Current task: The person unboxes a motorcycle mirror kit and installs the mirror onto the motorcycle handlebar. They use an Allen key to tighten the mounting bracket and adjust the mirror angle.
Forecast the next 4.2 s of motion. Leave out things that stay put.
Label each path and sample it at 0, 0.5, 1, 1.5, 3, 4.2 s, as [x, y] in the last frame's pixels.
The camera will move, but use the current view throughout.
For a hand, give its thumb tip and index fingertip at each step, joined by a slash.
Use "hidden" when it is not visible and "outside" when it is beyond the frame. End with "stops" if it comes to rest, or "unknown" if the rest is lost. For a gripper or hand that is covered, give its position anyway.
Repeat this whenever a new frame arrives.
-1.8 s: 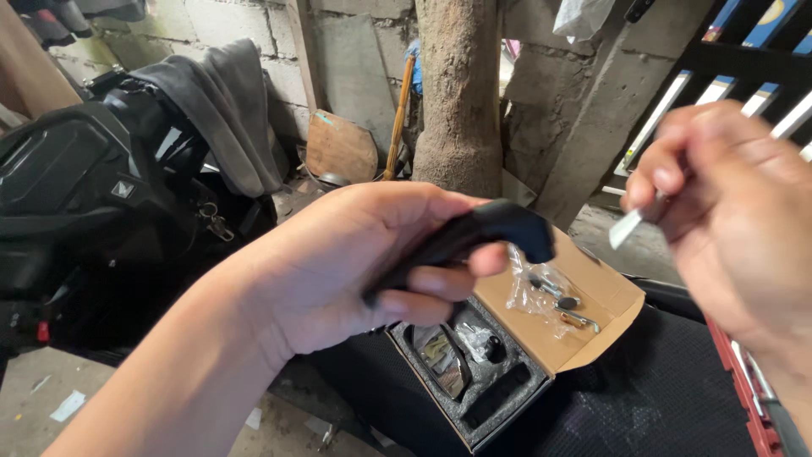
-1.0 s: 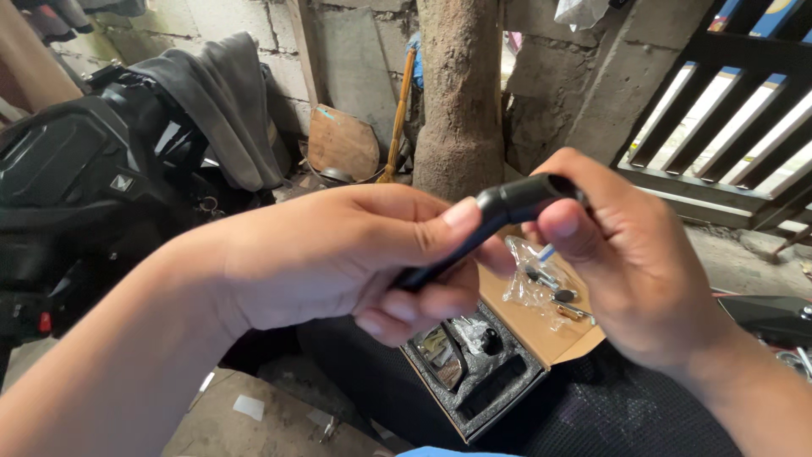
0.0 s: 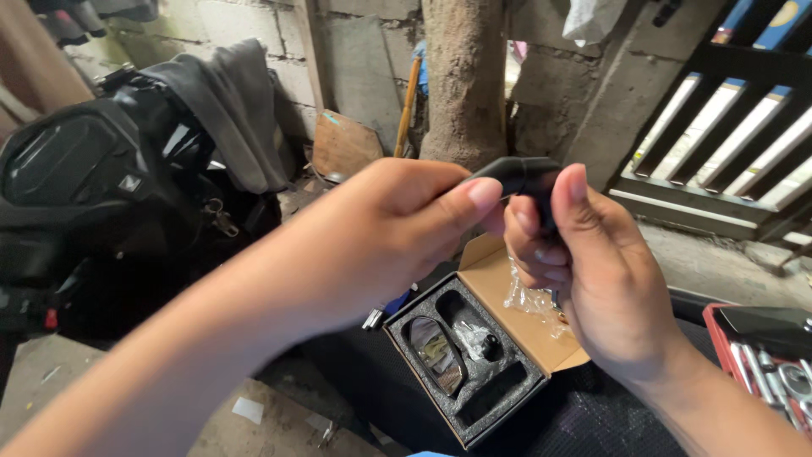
black mirror mounting arm: [497, 175] [354, 223] outside outside outside outside
silver Allen key: [554, 260] [459, 296] [201, 329] [119, 329] outside outside
left hand: [487, 189]/[467, 240] [363, 255]/[308, 271] outside outside outside outside
right hand: [578, 176]/[523, 234] [435, 187]/[420, 264] [125, 292]/[145, 337] [72, 303]/[66, 313] outside outside

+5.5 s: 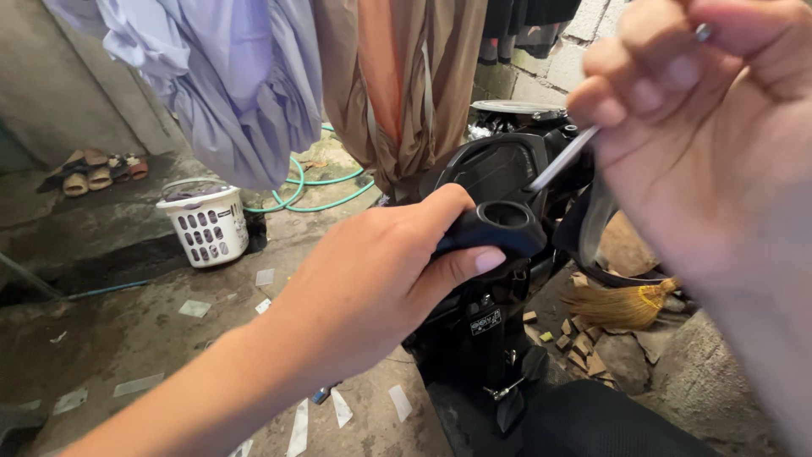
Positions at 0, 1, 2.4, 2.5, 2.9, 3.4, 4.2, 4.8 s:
black mirror mounting arm: [463, 231] [465, 237] [459, 260] [469, 265] [499, 236] [534, 226] [557, 197] [546, 278]
silver Allen key: [599, 124] [508, 226] [488, 266] [493, 237] [624, 154] [585, 188] [578, 185] [644, 127]
left hand: [504, 257]/[452, 235] [481, 255]/[454, 226] [481, 279]/[456, 277] [480, 266]/[461, 276] [523, 248]/[523, 234] [570, 216]/[531, 192] [581, 203]/[545, 211] [612, 239]/[569, 258]
right hand: [723, 4]/[705, 75] [520, 173]/[543, 230] [477, 230]/[481, 255] [498, 207]/[478, 236] [656, 97]/[617, 139] [603, 190]/[597, 243] [594, 177]/[603, 229] [646, 143]/[622, 191]

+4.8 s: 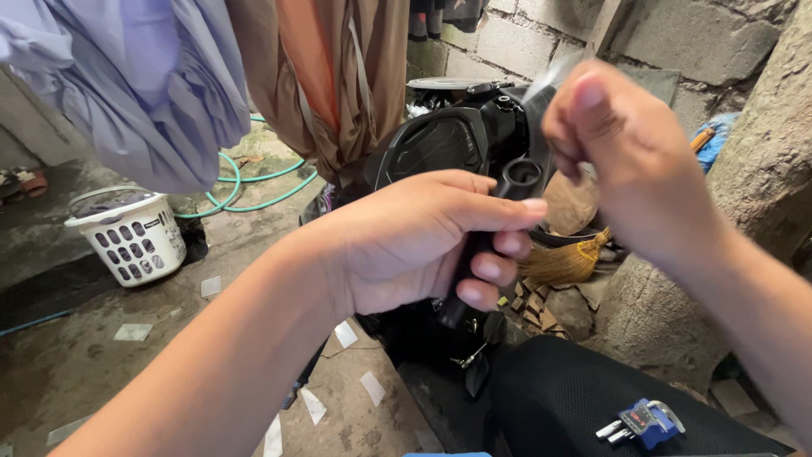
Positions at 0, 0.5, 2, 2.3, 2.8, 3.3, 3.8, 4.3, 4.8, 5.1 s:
black mirror mounting arm: [485, 241] [466, 230] [318, 228] [308, 231] [308, 230] [309, 228] [310, 226] [305, 227] [398, 94] [437, 78]
silver Allen key: [558, 83] [586, 128] [347, 162] [335, 173] [333, 174] [334, 174] [337, 172] [362, 123] [555, 75] [518, 11]
left hand: [540, 195]/[504, 219] [435, 110]/[525, 206] [318, 210]/[333, 222] [289, 214]/[317, 226] [304, 213]/[325, 216] [302, 219]/[323, 217] [313, 202]/[327, 220] [323, 199]/[334, 216] [402, 96]/[406, 82] [450, 90]/[443, 71]
right hand: [561, 98]/[546, 148] [533, 186]/[577, 166] [351, 214]/[369, 182] [349, 218]/[365, 187] [347, 218]/[362, 180] [347, 216]/[363, 182] [349, 215]/[359, 185] [365, 131]/[378, 151] [547, 6]/[526, 48] outside/[593, 47]

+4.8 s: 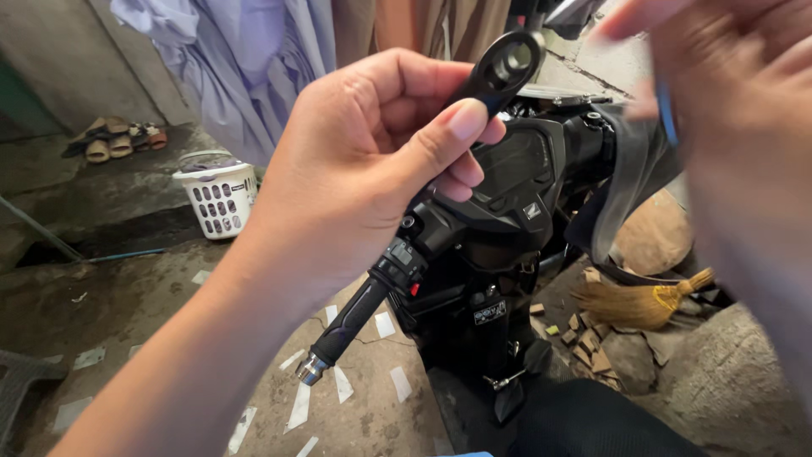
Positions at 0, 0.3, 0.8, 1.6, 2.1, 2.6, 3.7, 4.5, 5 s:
black mirror mounting arm: [472, 104] [519, 92] [535, 96] [504, 117] [462, 217] [486, 218] [514, 280] [526, 244] [518, 237]
silver Allen key: [665, 104] [632, 23] [612, 79] [579, 173] [485, 199] [513, 197] [575, 243] [584, 194] [584, 186]
left hand: [475, 108]/[484, 91] [530, 108]/[528, 85] [554, 103]/[543, 82] [498, 135]/[484, 106] [465, 214]/[468, 213] [492, 216]/[493, 223] [522, 281]/[520, 278] [531, 246]/[533, 247] [519, 239]/[523, 237]
right hand: [673, 22]/[635, 68] [803, 19]/[721, 75] outside/[705, 45] [567, 94]/[545, 141] [493, 190]/[512, 210] [531, 200]/[535, 212] [594, 221]/[574, 228] [576, 190]/[586, 156] [652, 168]/[613, 141]

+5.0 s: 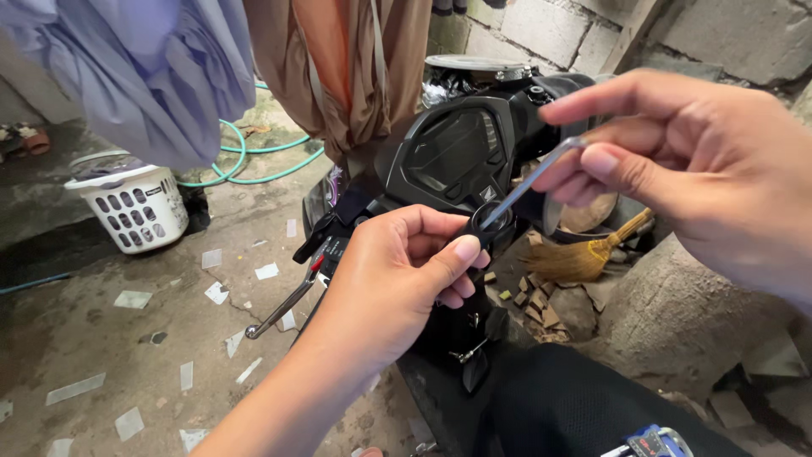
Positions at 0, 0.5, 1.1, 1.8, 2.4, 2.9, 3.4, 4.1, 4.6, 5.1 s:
black mirror mounting arm: [469, 239] [451, 262] [445, 260] [457, 273] [432, 279] [431, 327] [437, 319] [420, 318] [387, 316] [387, 323]
silver Allen key: [529, 182] [519, 219] [516, 216] [527, 232] [489, 243] [500, 270] [505, 278] [492, 269] [449, 289] [458, 274]
left hand: [471, 242]/[474, 237] [462, 268]/[460, 251] [457, 268]/[456, 251] [466, 286]/[466, 268] [439, 286]/[442, 277] [441, 321]/[446, 323] [440, 322]/[446, 324] [421, 325]/[428, 312] [396, 328]/[396, 315] [390, 333]/[398, 324]
right hand: [593, 160]/[553, 133] [568, 172]/[553, 151] [586, 176]/[558, 168] [560, 194]/[569, 190] [540, 212]/[507, 216] [548, 246]/[529, 227] [550, 249]/[530, 233] [526, 199]/[493, 206] [473, 245]/[441, 236] [488, 217]/[469, 229]

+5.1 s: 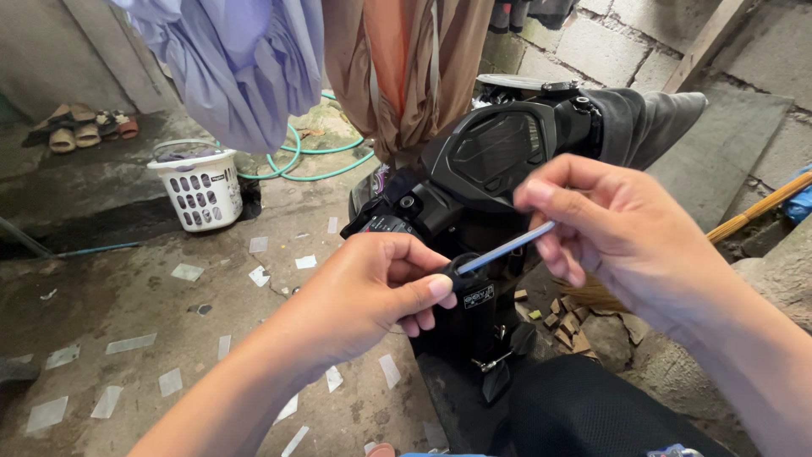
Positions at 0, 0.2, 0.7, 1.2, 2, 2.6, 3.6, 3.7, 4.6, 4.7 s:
black mirror mounting arm: [441, 279] [440, 277] [414, 298] [287, 315] [308, 290] [343, 302] [360, 234] [364, 233] [384, 199] [385, 200]
silver Allen key: [510, 245] [509, 238] [471, 281] [332, 263] [356, 241] [412, 243] [419, 192] [434, 152] [406, 147] [405, 150]
left hand: [445, 287]/[450, 283] [445, 284]/[451, 281] [420, 304]/[418, 300] [293, 316]/[300, 310] [313, 284]/[318, 285] [363, 278]/[367, 287] [382, 216]/[387, 231] [382, 210]/[392, 223] [375, 197]/[377, 224] [374, 196]/[375, 224]
right hand: [545, 193]/[524, 207] [562, 198]/[536, 213] [504, 257]/[485, 273] [377, 232]/[338, 258] [370, 202]/[347, 201] [428, 195]/[407, 195] [448, 176]/[442, 190] [460, 151]/[447, 171] [420, 182]/[442, 154] [419, 183]/[441, 156]

